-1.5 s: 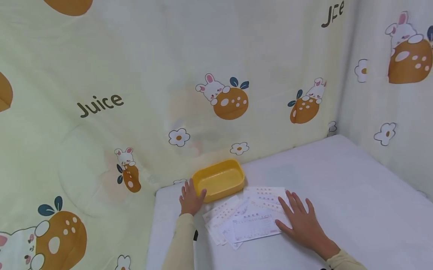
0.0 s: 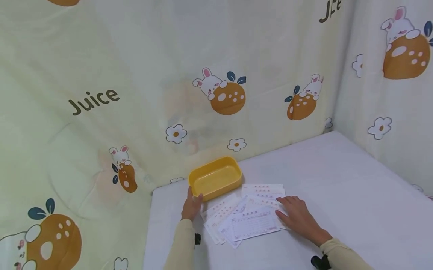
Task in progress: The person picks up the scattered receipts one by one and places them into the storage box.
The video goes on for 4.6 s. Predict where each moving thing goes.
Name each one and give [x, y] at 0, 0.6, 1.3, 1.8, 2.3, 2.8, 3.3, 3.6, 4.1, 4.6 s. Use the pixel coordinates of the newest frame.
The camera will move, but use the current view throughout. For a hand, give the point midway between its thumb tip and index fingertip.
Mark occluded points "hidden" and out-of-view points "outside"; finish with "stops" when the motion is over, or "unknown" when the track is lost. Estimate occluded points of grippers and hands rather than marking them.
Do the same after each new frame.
white receipt with purple print: [256, 224] [256, 224] [255, 223] [255, 222] [251, 217] [248, 201] [241, 190] [235, 183] [226, 176] [219, 173]
right hand: [282, 204] [270, 205] [272, 210] [272, 208] [271, 203] [269, 189] [262, 179] [256, 174] [247, 166] [239, 163]

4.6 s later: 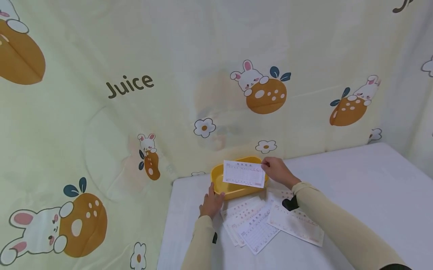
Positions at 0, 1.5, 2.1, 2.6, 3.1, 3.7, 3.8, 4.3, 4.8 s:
white receipt with purple print: [244, 174] [240, 177] [238, 183] stops
right hand: [267, 166] [256, 164] [255, 165] [258, 170] [270, 180] [295, 195] [300, 198] [321, 210] [325, 217]

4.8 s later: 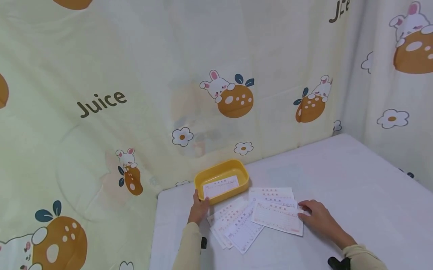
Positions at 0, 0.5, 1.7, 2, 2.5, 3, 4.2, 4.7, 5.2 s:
white receipt with red print: [278, 217] [278, 217] [280, 219] [281, 219] [282, 217] [281, 213] [232, 174] [223, 166] [213, 158]
right hand: [302, 207] [299, 208] [306, 210] [307, 209] [308, 207] [307, 203] [259, 166] [247, 158] [238, 150]

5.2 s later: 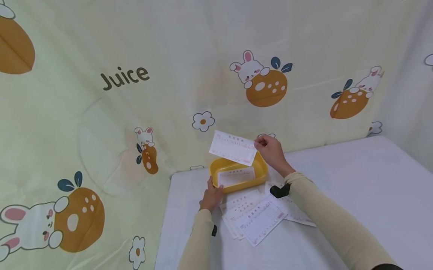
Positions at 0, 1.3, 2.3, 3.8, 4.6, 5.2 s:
white receipt with red print: [233, 149] [232, 152] [226, 166] [240, 176] stops
right hand: [262, 143] [257, 147] [250, 158] [262, 162] [279, 170] [275, 186]

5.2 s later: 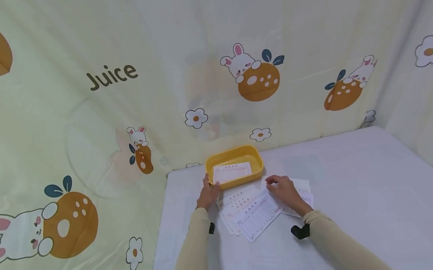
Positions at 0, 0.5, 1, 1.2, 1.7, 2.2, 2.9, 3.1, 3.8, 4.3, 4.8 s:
white receipt with purple print: [258, 215] [258, 215] [257, 217] [257, 217] [260, 219] [262, 214] [255, 194] [253, 187] [244, 171] [240, 162] [235, 154]
right hand: [272, 181] [269, 190] [270, 193] [271, 194] [274, 195] [277, 189] [273, 175] [272, 169] [264, 154] [258, 145] [252, 139]

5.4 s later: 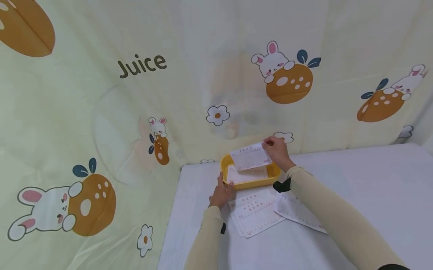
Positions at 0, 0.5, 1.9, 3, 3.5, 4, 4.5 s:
white receipt with purple print: [251, 157] [249, 164] [248, 175] stops
right hand: [269, 142] [265, 150] [265, 156] [294, 170] [320, 189] [333, 207] [331, 209]

